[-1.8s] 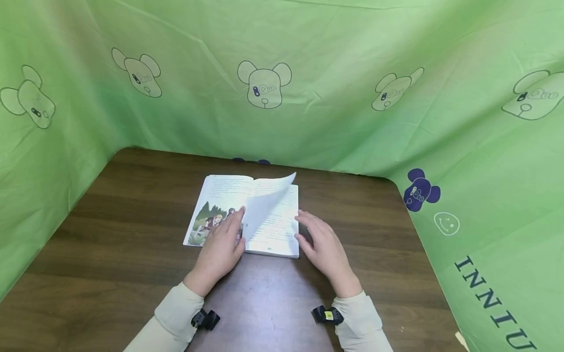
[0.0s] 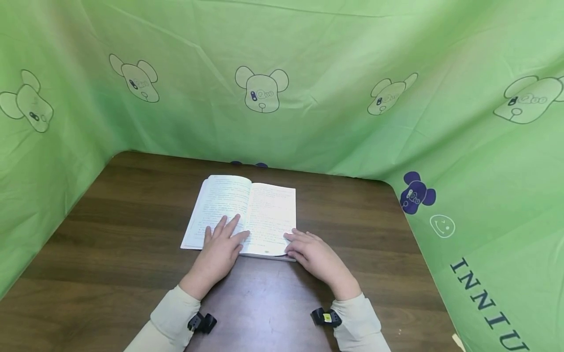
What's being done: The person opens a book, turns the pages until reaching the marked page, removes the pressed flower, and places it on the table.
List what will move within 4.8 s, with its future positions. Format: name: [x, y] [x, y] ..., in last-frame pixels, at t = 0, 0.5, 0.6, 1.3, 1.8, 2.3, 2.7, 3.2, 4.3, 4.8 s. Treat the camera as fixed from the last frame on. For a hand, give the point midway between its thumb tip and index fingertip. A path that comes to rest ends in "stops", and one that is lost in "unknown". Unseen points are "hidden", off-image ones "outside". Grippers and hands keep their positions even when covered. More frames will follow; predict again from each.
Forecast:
left hand: [259, 240] [266, 246] [266, 246] [261, 236] [249, 221] [253, 226] [259, 235] [256, 236] [267, 248] [263, 243]
right hand: [303, 254] [302, 244] [302, 243] [305, 230] [298, 248] [298, 252] [299, 252] [299, 253] [305, 248] [308, 239]

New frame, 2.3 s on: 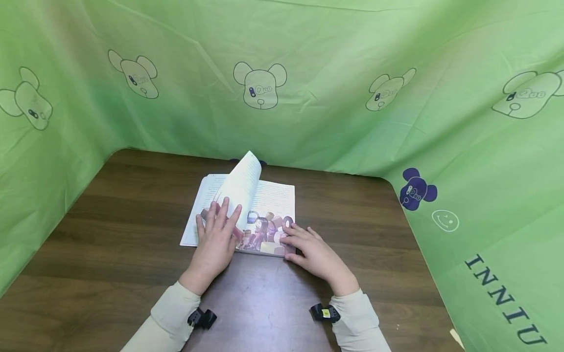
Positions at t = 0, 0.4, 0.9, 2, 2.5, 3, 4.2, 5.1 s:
left hand: [253, 223] [258, 232] [255, 233] [266, 244] [263, 240] [247, 217] [249, 232] [254, 235]
right hand: [298, 249] [298, 248] [299, 249] [305, 244] [307, 235] [301, 240] [299, 247] [304, 251]

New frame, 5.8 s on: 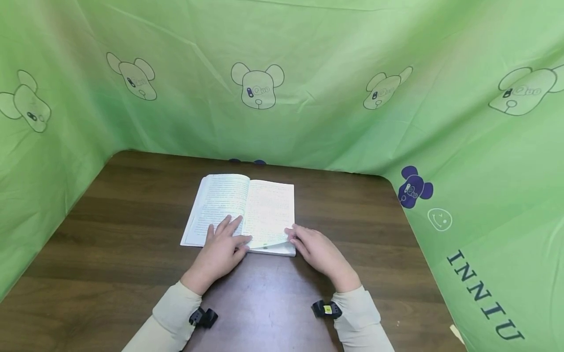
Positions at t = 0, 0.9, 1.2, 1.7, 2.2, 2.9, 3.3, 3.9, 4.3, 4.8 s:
left hand: [264, 243] [257, 230] [246, 217] [248, 221] [253, 234] [257, 235] [263, 243] [262, 242] [261, 240] [254, 226]

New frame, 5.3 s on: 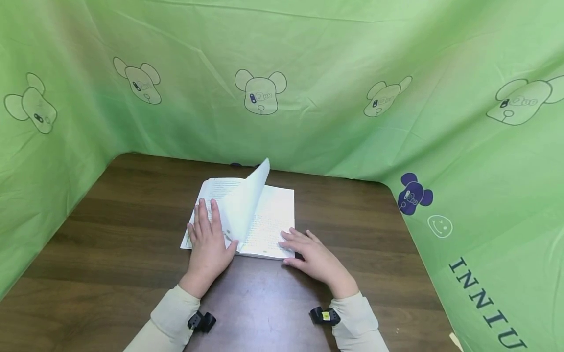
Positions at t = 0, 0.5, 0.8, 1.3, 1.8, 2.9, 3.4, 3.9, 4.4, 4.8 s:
left hand: [241, 222] [250, 227] [253, 231] [256, 239] [257, 241] [261, 241] [248, 222] [254, 227] [257, 235] [256, 240]
right hand: [297, 253] [299, 253] [299, 253] [303, 256] [304, 249] [312, 230] [303, 242] [301, 252] stops

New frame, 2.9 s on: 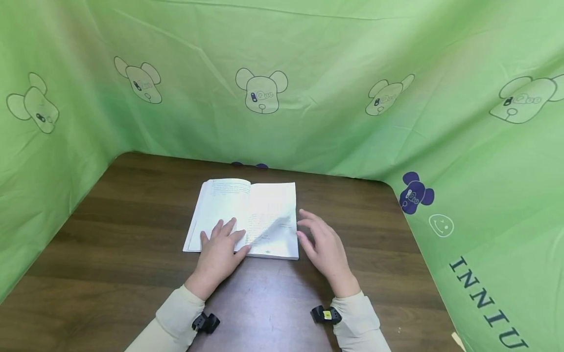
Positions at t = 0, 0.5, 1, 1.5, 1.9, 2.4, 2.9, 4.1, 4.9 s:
left hand: [262, 239] [249, 221] [255, 226] [258, 233] [257, 238] [262, 243] [266, 248] [255, 228] [238, 219]
right hand: [313, 229] [303, 240] [301, 250] [301, 251] [302, 251] [305, 254] [304, 241] [308, 234] [299, 248]

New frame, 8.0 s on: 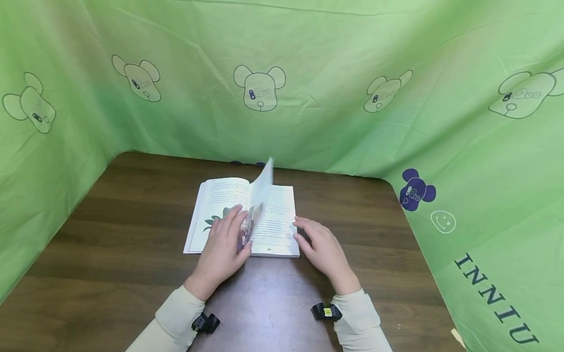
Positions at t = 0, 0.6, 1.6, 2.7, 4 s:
left hand: [262, 227] [251, 220] [248, 234] [265, 245] [265, 238]
right hand: [308, 230] [302, 249] [303, 251] [307, 253] [315, 225]

